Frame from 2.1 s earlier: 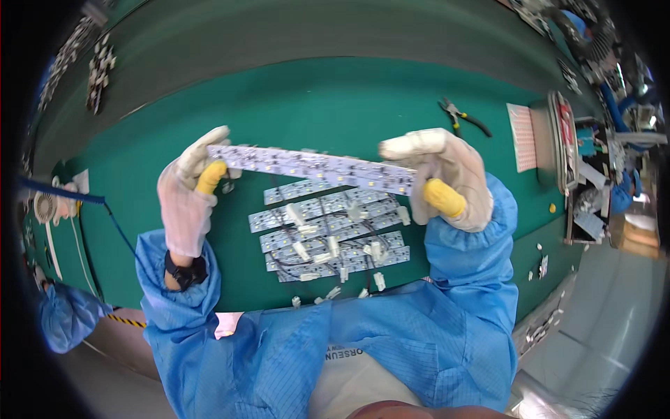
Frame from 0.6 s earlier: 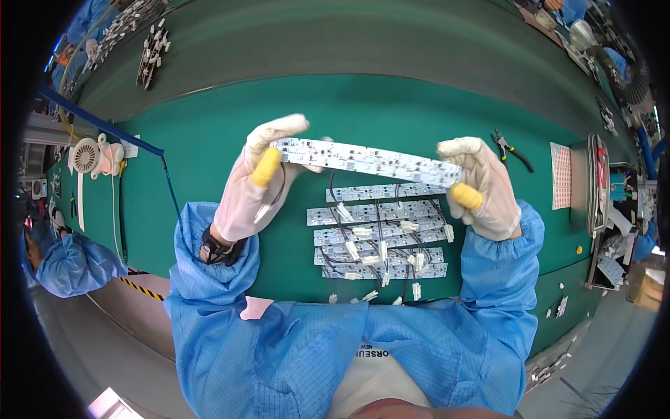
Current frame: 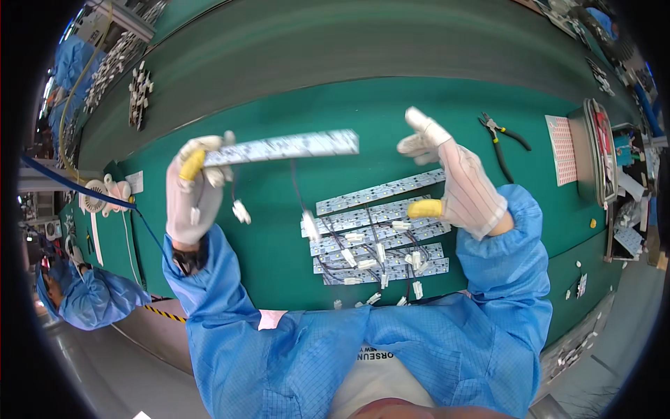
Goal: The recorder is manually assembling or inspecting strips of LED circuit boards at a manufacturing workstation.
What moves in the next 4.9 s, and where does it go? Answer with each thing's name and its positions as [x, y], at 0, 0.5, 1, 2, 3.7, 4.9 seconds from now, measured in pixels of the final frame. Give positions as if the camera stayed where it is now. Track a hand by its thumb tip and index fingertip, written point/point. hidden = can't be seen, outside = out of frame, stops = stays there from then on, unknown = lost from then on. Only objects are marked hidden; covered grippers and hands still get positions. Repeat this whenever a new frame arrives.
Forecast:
white LED circuit board strip with wires: [281, 148] [349, 173] [350, 180] [345, 168] [213, 157] [213, 157]
white LED circuit board strip with wires: [381, 191] [381, 191] [381, 191] [381, 191] [367, 174] [368, 179]
left hand: [182, 172]/[218, 139] [251, 162]/[284, 168] [256, 167]/[288, 174] [240, 215]/[288, 157] [296, 188]/[318, 165] [280, 215]/[280, 163]
right hand: [406, 203]/[408, 132] [410, 189]/[407, 159] [414, 188]/[410, 166] [450, 194]/[429, 148] [423, 192]/[438, 118] [476, 185]/[451, 142]

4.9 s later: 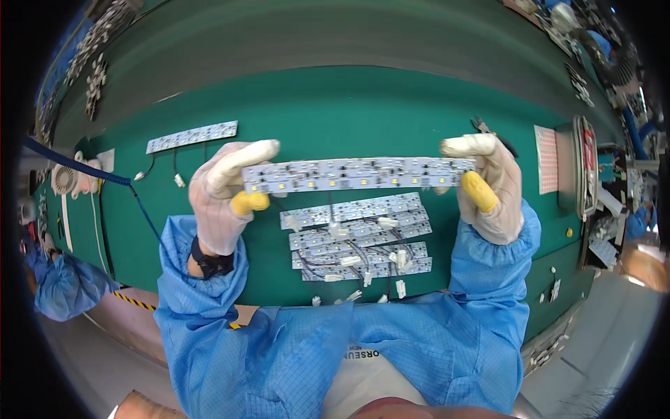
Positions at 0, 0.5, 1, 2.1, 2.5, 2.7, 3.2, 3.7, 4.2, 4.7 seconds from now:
white LED circuit board strip with wires: [359, 173] [358, 170] [352, 169] [353, 164] [353, 157] [361, 156] [355, 155] [262, 133] [199, 121] [199, 121]
white LED circuit board strip with wires: [351, 209] [351, 209] [351, 209] [351, 209] [351, 209] [351, 209] [351, 209] [351, 209] [356, 209] [350, 165]
left hand: [266, 206]/[267, 148] [260, 176]/[265, 132] [267, 209]/[265, 143] [265, 160]/[262, 125] [260, 211]/[282, 157] [261, 171]/[278, 154] [255, 158]/[276, 150] [174, 127]/[189, 113] [207, 127]/[215, 95] [295, 203]/[288, 147]
right hand: [478, 190]/[449, 144] [481, 200]/[441, 153] [468, 171]/[450, 137] [460, 195]/[442, 147] [462, 152]/[431, 132] [465, 157]/[443, 149] [467, 134]/[438, 167] [414, 209]/[411, 146] [432, 209]/[423, 170] [449, 156]/[440, 130]

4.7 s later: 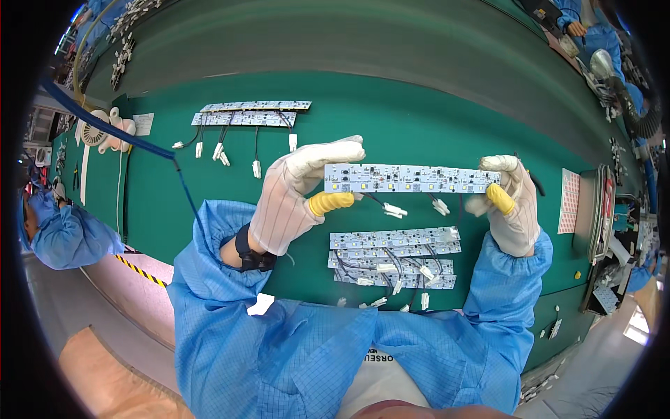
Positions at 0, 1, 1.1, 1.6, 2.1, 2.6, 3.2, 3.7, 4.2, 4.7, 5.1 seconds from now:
left hand: [355, 203]/[356, 149] [339, 215]/[347, 154] [340, 209]/[343, 150] [326, 199]/[335, 143] [316, 185]/[321, 129] [322, 170]/[327, 125] [335, 221]/[345, 157] [328, 200]/[333, 142] [333, 155]/[326, 125] [322, 185]/[328, 140] [328, 148]/[337, 136]
right hand: [494, 185]/[486, 160] [513, 192]/[497, 166] [515, 195]/[503, 167] [515, 216]/[493, 177] [507, 216]/[491, 178] [514, 219]/[490, 178] [508, 197]/[489, 167] [511, 205]/[492, 169] [520, 245]/[479, 183] [499, 175]/[475, 163] [507, 203]/[482, 187]

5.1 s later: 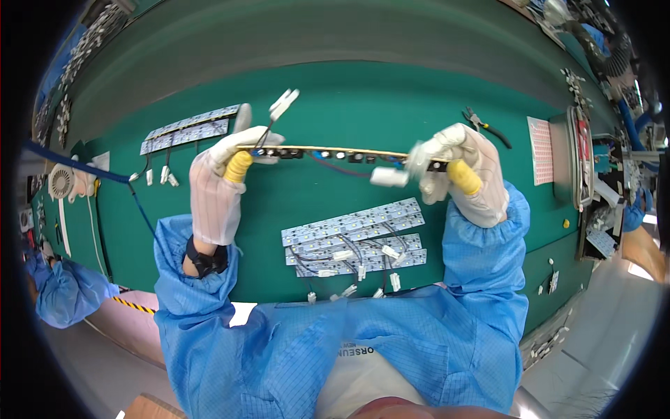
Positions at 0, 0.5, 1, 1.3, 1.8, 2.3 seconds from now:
white LED circuit board strip with wires: [345, 155] [360, 156] [343, 155] [343, 164] [190, 109] [163, 123]
white LED circuit board strip with wires: [350, 221] [350, 221] [350, 221] [350, 221] [350, 221] [355, 236]
left hand: [254, 147]/[265, 132] [255, 147]/[264, 124] [233, 165]/[263, 153] [243, 173]/[270, 155] [146, 128]/[153, 106] [243, 160]/[273, 122]
right hand: [455, 162]/[430, 151] [459, 175]/[425, 153] [457, 131]/[433, 155] [456, 135]/[430, 161] [412, 195]/[401, 156] [440, 198]/[435, 177]

